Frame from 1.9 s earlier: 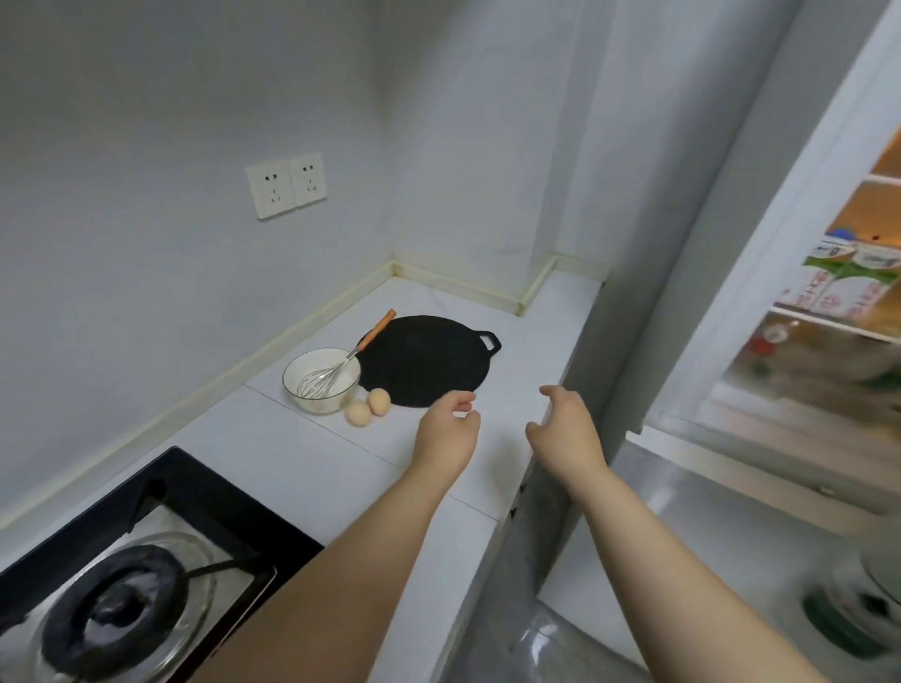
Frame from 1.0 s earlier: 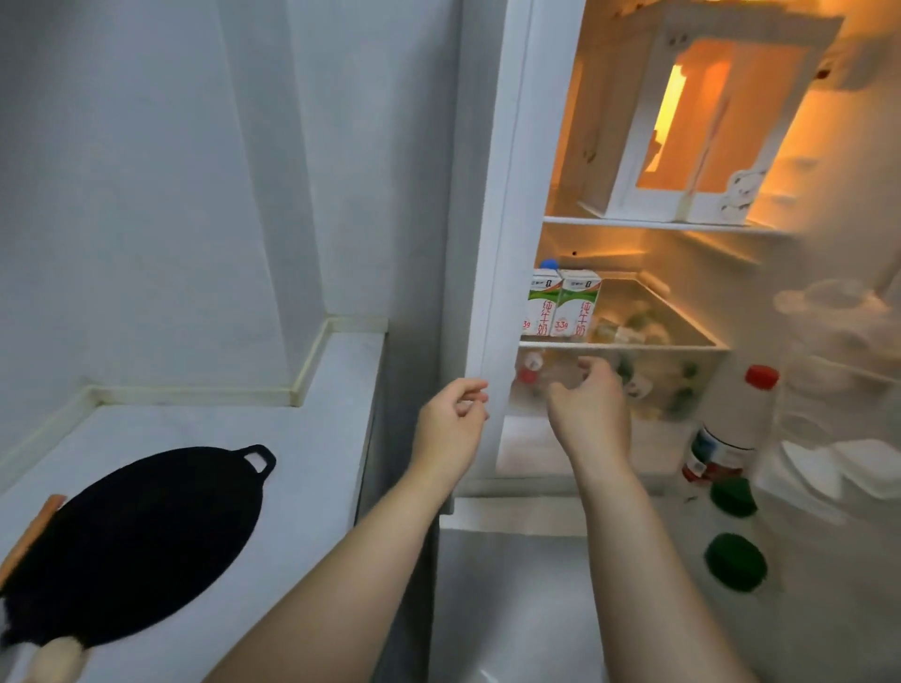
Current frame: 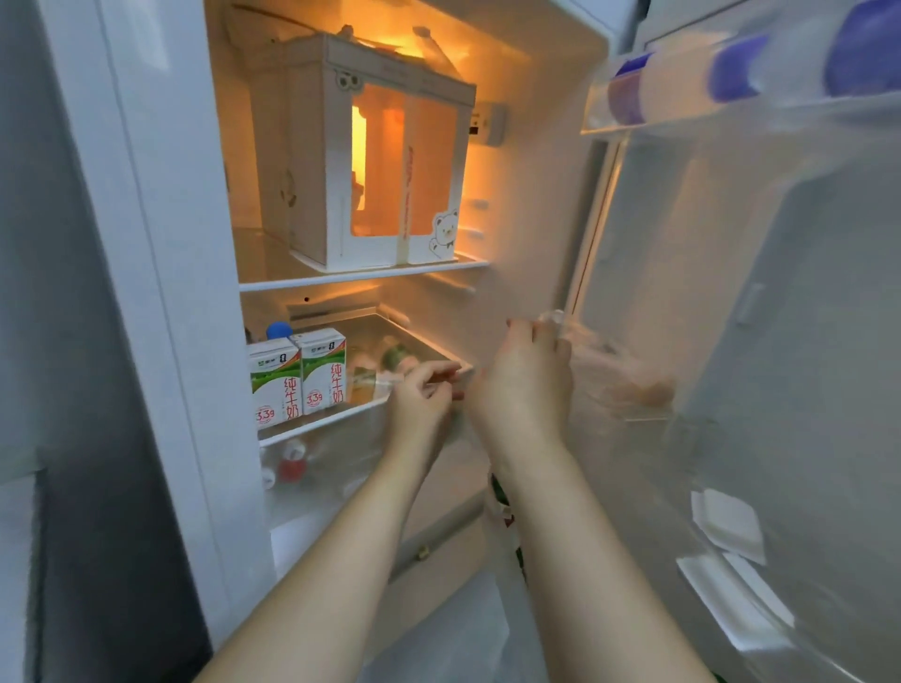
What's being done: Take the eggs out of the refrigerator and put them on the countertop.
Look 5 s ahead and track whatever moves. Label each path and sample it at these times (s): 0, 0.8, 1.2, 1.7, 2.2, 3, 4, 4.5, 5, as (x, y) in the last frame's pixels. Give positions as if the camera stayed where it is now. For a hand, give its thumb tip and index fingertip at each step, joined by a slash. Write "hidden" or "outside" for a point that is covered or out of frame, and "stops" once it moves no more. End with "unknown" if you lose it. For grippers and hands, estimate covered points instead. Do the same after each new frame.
pale white egg: hidden hidden hidden (597, 349) (601, 354) (612, 345) (607, 304) (543, 280) (417, 300)
brown egg: hidden hidden hidden hidden hidden hidden (655, 340) (563, 321) (483, 305)
left hand: (444, 391)/(459, 374) (534, 307)/(551, 299) (581, 334)/(603, 342) (587, 337)/(606, 341) (595, 353)/(615, 345) (616, 354)/(624, 338) (618, 309)/(616, 286) (542, 284)/(545, 264) (416, 301)/(416, 286)
right hand: (494, 365)/(508, 329) (592, 330)/(605, 342) (622, 351)/(615, 356) (627, 377)/(619, 363) (634, 375)/(627, 368) (638, 363)/(634, 363) (625, 356)/(644, 327) (582, 293)/(622, 280) (480, 305)/(478, 295)

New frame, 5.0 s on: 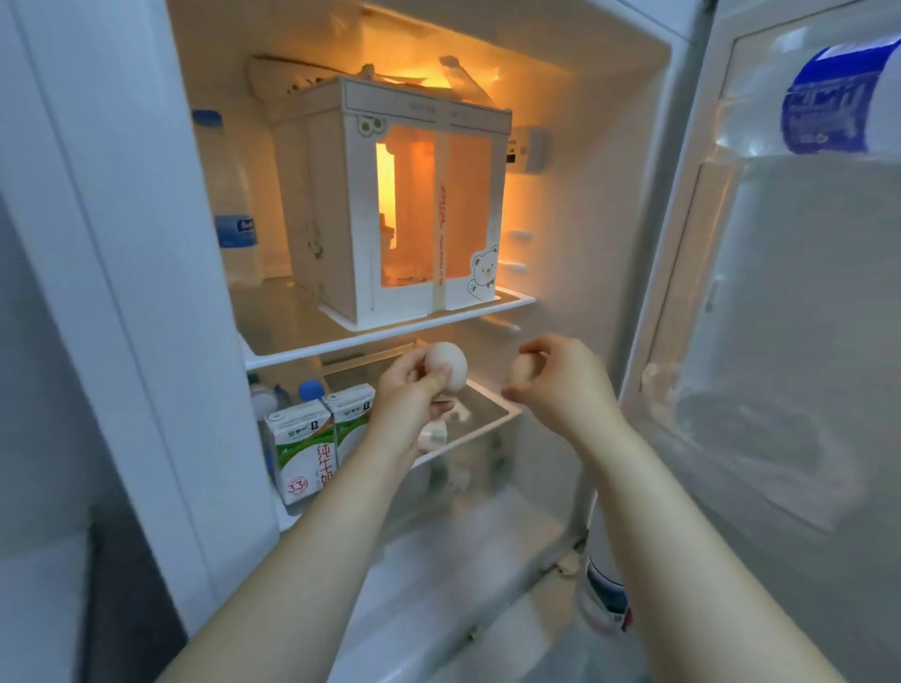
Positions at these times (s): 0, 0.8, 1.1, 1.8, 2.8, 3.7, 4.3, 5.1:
pale white egg: (445, 366) outside hidden hidden hidden hidden hidden hidden
brown egg: (524, 370) outside hidden hidden hidden hidden hidden hidden
left hand: (444, 369)/(443, 348) outside outside unknown
right hand: (521, 371)/(516, 358) outside outside unknown

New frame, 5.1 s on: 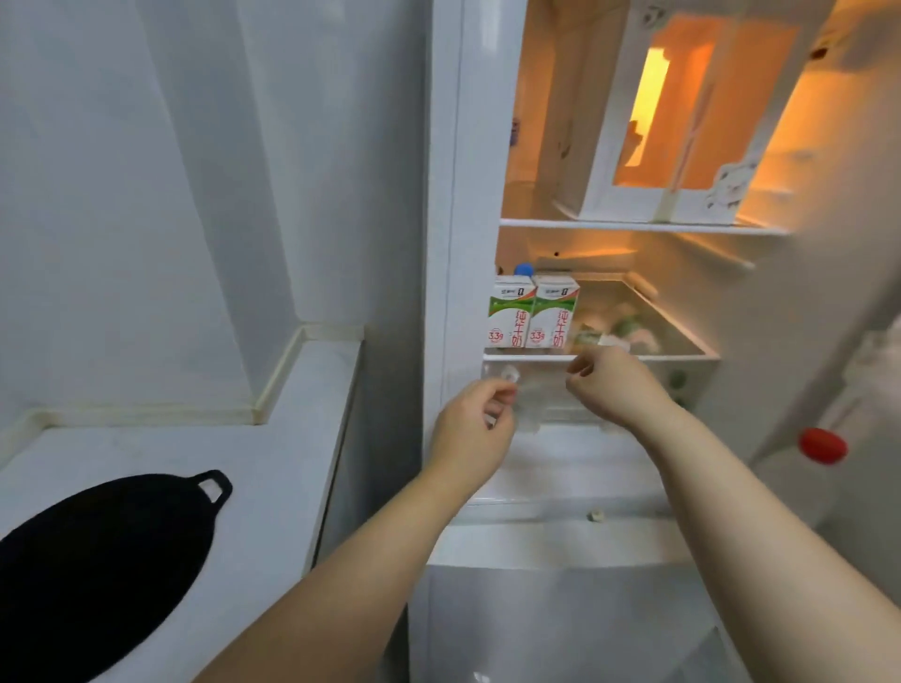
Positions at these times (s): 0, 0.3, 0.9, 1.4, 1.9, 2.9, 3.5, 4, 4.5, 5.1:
left hand: (505, 407)/(520, 386) (593, 362)/(614, 343) (772, 301)/(798, 274) outside outside outside outside outside outside outside
right hand: (572, 376)/(563, 373) (662, 346)/(655, 334) outside/(899, 291) outside outside outside outside outside outside outside

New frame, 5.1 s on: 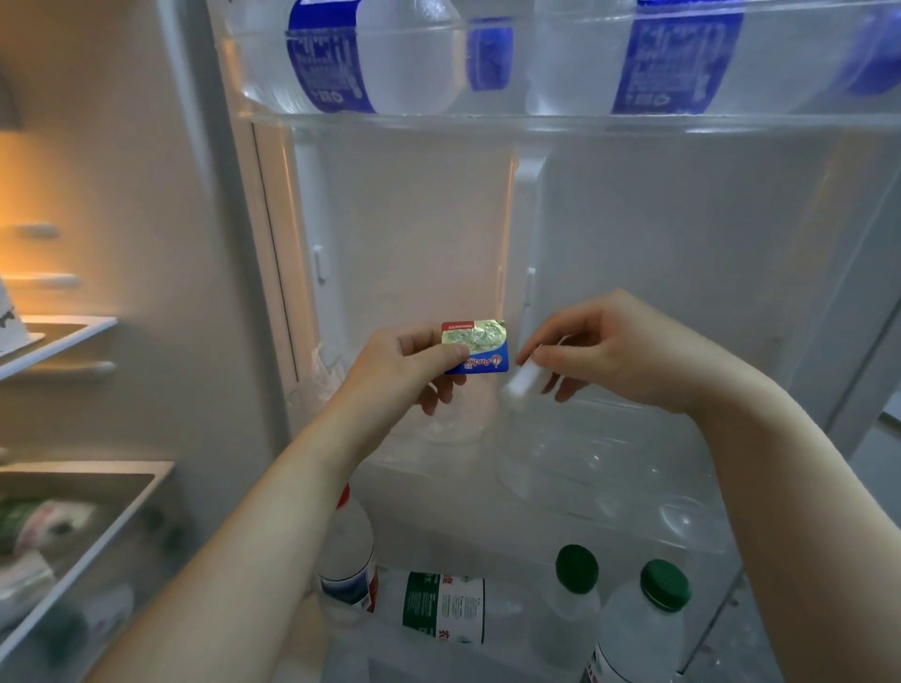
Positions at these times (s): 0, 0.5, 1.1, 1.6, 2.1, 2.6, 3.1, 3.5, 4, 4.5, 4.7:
small butter pack with blue and gold lid: (474, 346) (328, 327) (56, 502) hidden hidden hidden hidden hidden hidden hidden hidden
small butter pack with blue and gold lid: (527, 383) (367, 342) (131, 513) outside hidden hidden hidden hidden hidden hidden hidden
left hand: (460, 345)/(477, 346) (321, 327)/(337, 325) (24, 523)/(58, 515) unknown
right hand: (529, 354)/(515, 366) (384, 349)/(360, 322) (181, 518)/(122, 467) unknown

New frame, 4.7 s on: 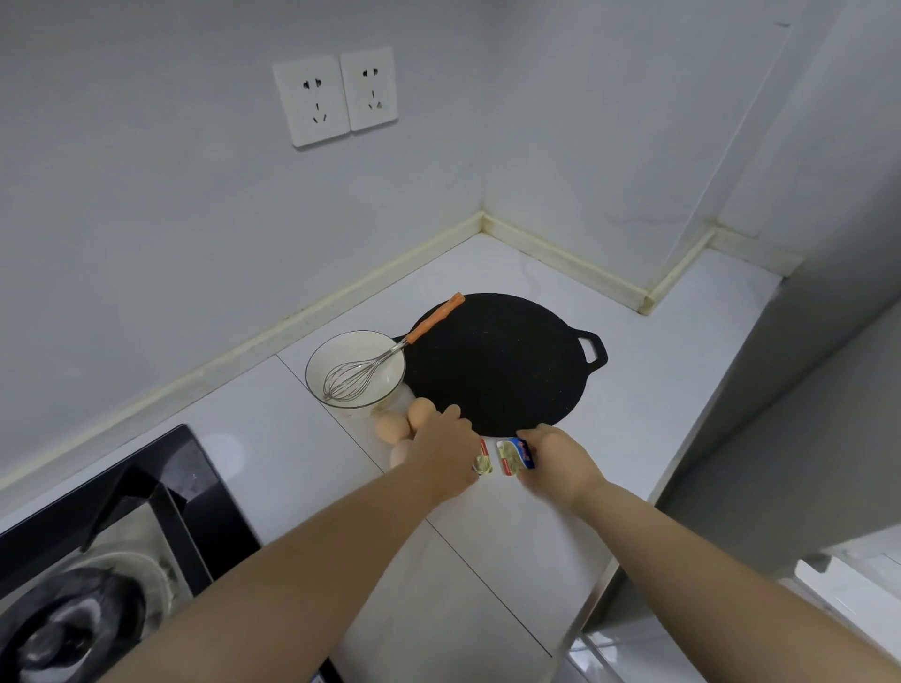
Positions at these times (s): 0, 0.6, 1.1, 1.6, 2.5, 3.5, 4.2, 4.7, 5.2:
small butter pack with blue and gold lid: (481, 458) (476, 451) hidden hidden (461, 453) stops
small butter pack with blue and gold lid: (514, 455) (500, 448) stops
left hand: (476, 460)/(465, 441) (481, 464)/(465, 438) (492, 499)/(496, 430) outside/(432, 631) unknown
right hand: (511, 464)/(509, 443) (515, 454)/(525, 413) (559, 498)/(567, 434) outside/(616, 649) unknown

